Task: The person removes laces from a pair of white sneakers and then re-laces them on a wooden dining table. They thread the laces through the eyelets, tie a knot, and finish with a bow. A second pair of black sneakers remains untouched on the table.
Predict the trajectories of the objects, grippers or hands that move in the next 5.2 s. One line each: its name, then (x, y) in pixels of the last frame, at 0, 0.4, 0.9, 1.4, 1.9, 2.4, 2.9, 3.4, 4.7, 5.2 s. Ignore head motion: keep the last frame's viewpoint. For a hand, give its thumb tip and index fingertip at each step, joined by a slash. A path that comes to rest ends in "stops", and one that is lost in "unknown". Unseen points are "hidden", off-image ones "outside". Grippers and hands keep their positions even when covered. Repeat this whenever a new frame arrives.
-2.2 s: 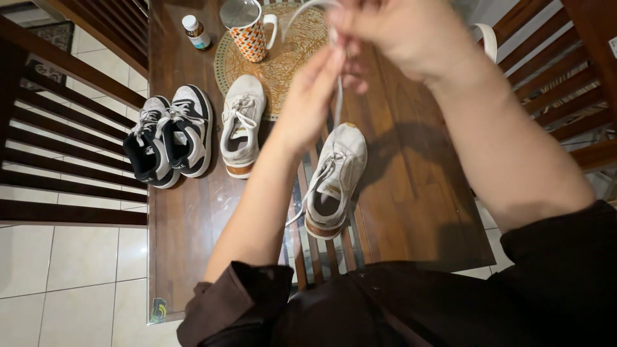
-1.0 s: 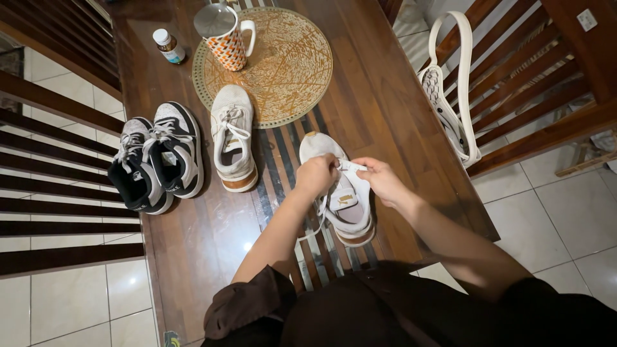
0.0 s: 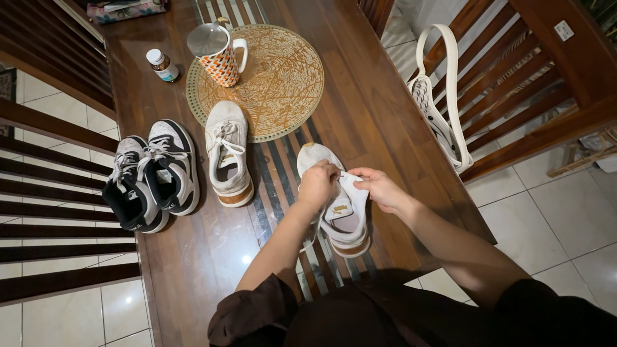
white sneaker with tan heel: (336, 199) (338, 198) (339, 198) (339, 199) (340, 200) (340, 200) (341, 201) (341, 200) (358, 205) (362, 206)
white shoelace: (337, 178) (330, 192) (331, 192) (331, 193) (332, 194) (332, 194) (341, 184) (344, 179) (386, 183) (405, 178)
left hand: (334, 176)/(337, 174) (337, 174)/(337, 171) (336, 173)/(336, 171) (336, 176)/(339, 173) (337, 176)/(337, 174) (337, 176)/(340, 174) (342, 180)/(341, 174) (342, 183)/(340, 154) (348, 213)/(328, 199) (344, 207)/(334, 199)
right hand: (355, 184)/(346, 175) (354, 182)/(346, 175) (354, 182)/(346, 176) (354, 182)/(346, 176) (354, 183)/(346, 177) (354, 184)/(347, 178) (353, 184)/(347, 178) (353, 174)/(352, 172) (472, 114)/(457, 109) (560, 52)/(527, 54)

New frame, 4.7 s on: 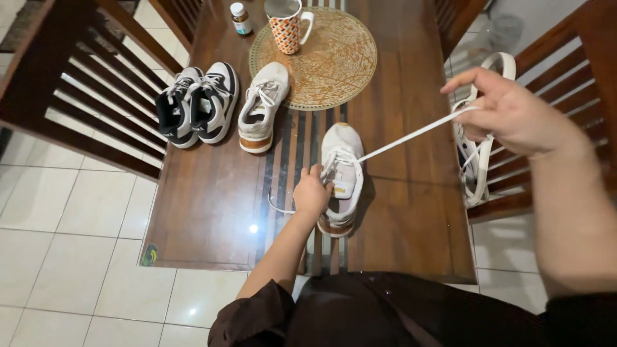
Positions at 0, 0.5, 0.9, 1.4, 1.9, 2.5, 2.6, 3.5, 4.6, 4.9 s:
white shoelace: (364, 158) (374, 150) (340, 153) (327, 155) (325, 158) (334, 129) (336, 135) (335, 180) (338, 174) (338, 188)
left hand: (331, 185)/(319, 167) (328, 176)/(323, 167) (321, 164)/(323, 163) (321, 161)/(325, 161) (324, 160)/(329, 160) (330, 161)/(329, 156) (331, 161)/(331, 153) (303, 186)/(302, 187) (329, 193)/(328, 185) (330, 193)/(334, 185)
right hand: (461, 119)/(450, 111) (544, 71)/(516, 66) (333, 140)/(328, 135) (332, 156)/(333, 152) (327, 158)/(325, 151) (429, 17)/(423, 19) (423, 34)/(422, 37) (334, 138)/(323, 127) (338, 200)/(335, 194) (345, 193)/(347, 184)

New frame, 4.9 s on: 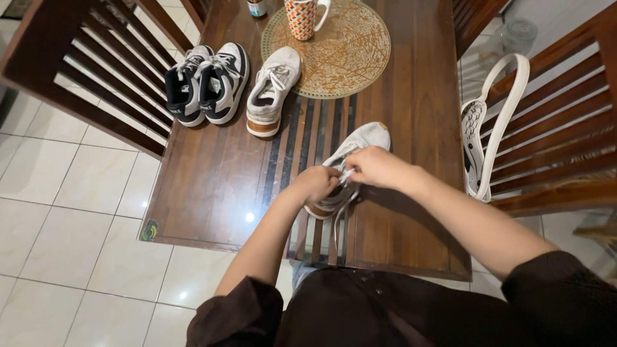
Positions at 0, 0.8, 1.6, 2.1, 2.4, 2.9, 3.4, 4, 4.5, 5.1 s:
white shoelace: (345, 175) (357, 146) (361, 151) (364, 153) (369, 150) (369, 158) stops
left hand: (337, 179)/(340, 172) (369, 114)/(369, 109) (354, 160)/(360, 160) (358, 155)/(360, 153) (372, 150)/(371, 145) (369, 159)/(369, 157) (366, 158)/(369, 156) (372, 161)/(372, 157) (370, 159)/(372, 156) (365, 161)/(371, 158)
right hand: (352, 181)/(354, 172) (387, 89)/(382, 80) (383, 169)/(379, 164) stops

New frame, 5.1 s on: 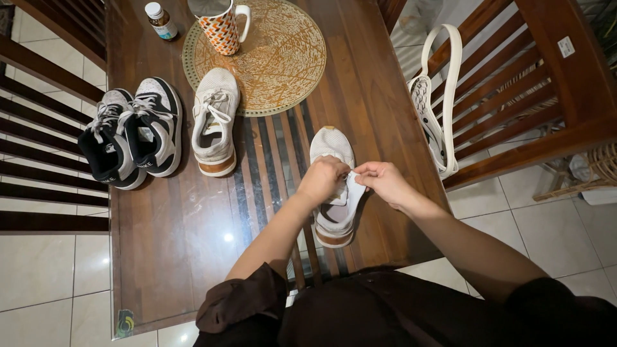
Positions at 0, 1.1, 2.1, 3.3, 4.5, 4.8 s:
white sneaker with tan heel: (336, 186) (337, 190) (341, 193) (330, 173) (291, 47) (297, 44)
white shoelace: (345, 172) (347, 176) (350, 173) (367, 166) (358, 40) (362, 32)
left hand: (342, 178)/(348, 173) (346, 178)/(347, 173) (352, 179)/(348, 154) (354, 190)/(365, 188) (329, 89)/(335, 117) (326, 80)/(335, 104)
right hand: (358, 179)/(353, 175) (356, 178)/(353, 177) (359, 178)/(354, 171) (383, 179)/(371, 176) (382, 92)/(378, 80) (375, 88)/(369, 80)

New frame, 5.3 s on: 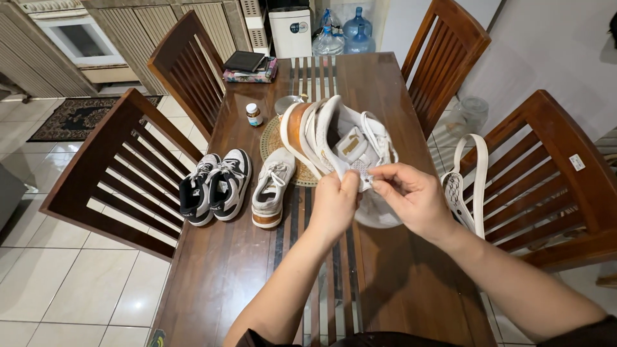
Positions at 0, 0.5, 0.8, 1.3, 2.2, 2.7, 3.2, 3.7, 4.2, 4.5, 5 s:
white sneaker with tan heel: (342, 154) (349, 193) (355, 196) (328, 188) (363, 249) (364, 258) stops
white shoelace: (376, 150) (372, 192) (378, 199) (358, 198) (349, 231) (381, 246) (378, 241) (376, 239) (358, 242) (354, 241) (351, 239)
left hand: (354, 173)/(360, 193) (347, 197)/(354, 208) (350, 210)/(355, 223) (330, 202)/(339, 214) (355, 250)/(368, 264) (349, 226)/(336, 229) (326, 223)/(318, 216) (354, 236)/(354, 236) (349, 241)/(353, 242) stops
right hand: (377, 186)/(372, 175) (368, 174)/(365, 171) (376, 165)/(370, 174) (380, 201)/(378, 196) (341, 145)/(341, 145) (457, 193)/(450, 194) (467, 201)/(462, 193) (390, 228)/(390, 224) (364, 238)/(365, 238) (360, 238)/(361, 237) (349, 224)/(351, 222)

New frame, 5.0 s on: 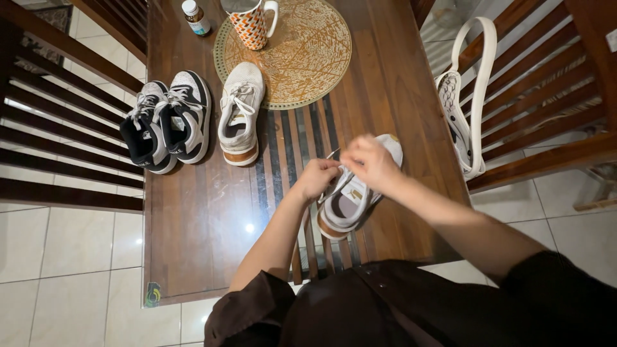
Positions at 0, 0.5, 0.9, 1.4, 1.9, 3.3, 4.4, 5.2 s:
white shoelace: (347, 173) (327, 167) (332, 169) (378, 177) (351, 177) (365, 181) (370, 180) (375, 179)
left hand: (340, 172)/(347, 169) (325, 130)/(335, 150) (289, 134)/(301, 150) (344, 133)/(338, 127) (300, 92)/(301, 118) (365, 168)/(365, 168) (373, 167)/(371, 167) (376, 167)/(375, 170)
right hand: (343, 157)/(345, 154) (339, 133)/(331, 123) (346, 190)/(341, 185) (389, 101)/(383, 87) (354, 195)/(372, 190) (386, 174)/(381, 172) (385, 175)/(380, 171) (383, 176)/(387, 170)

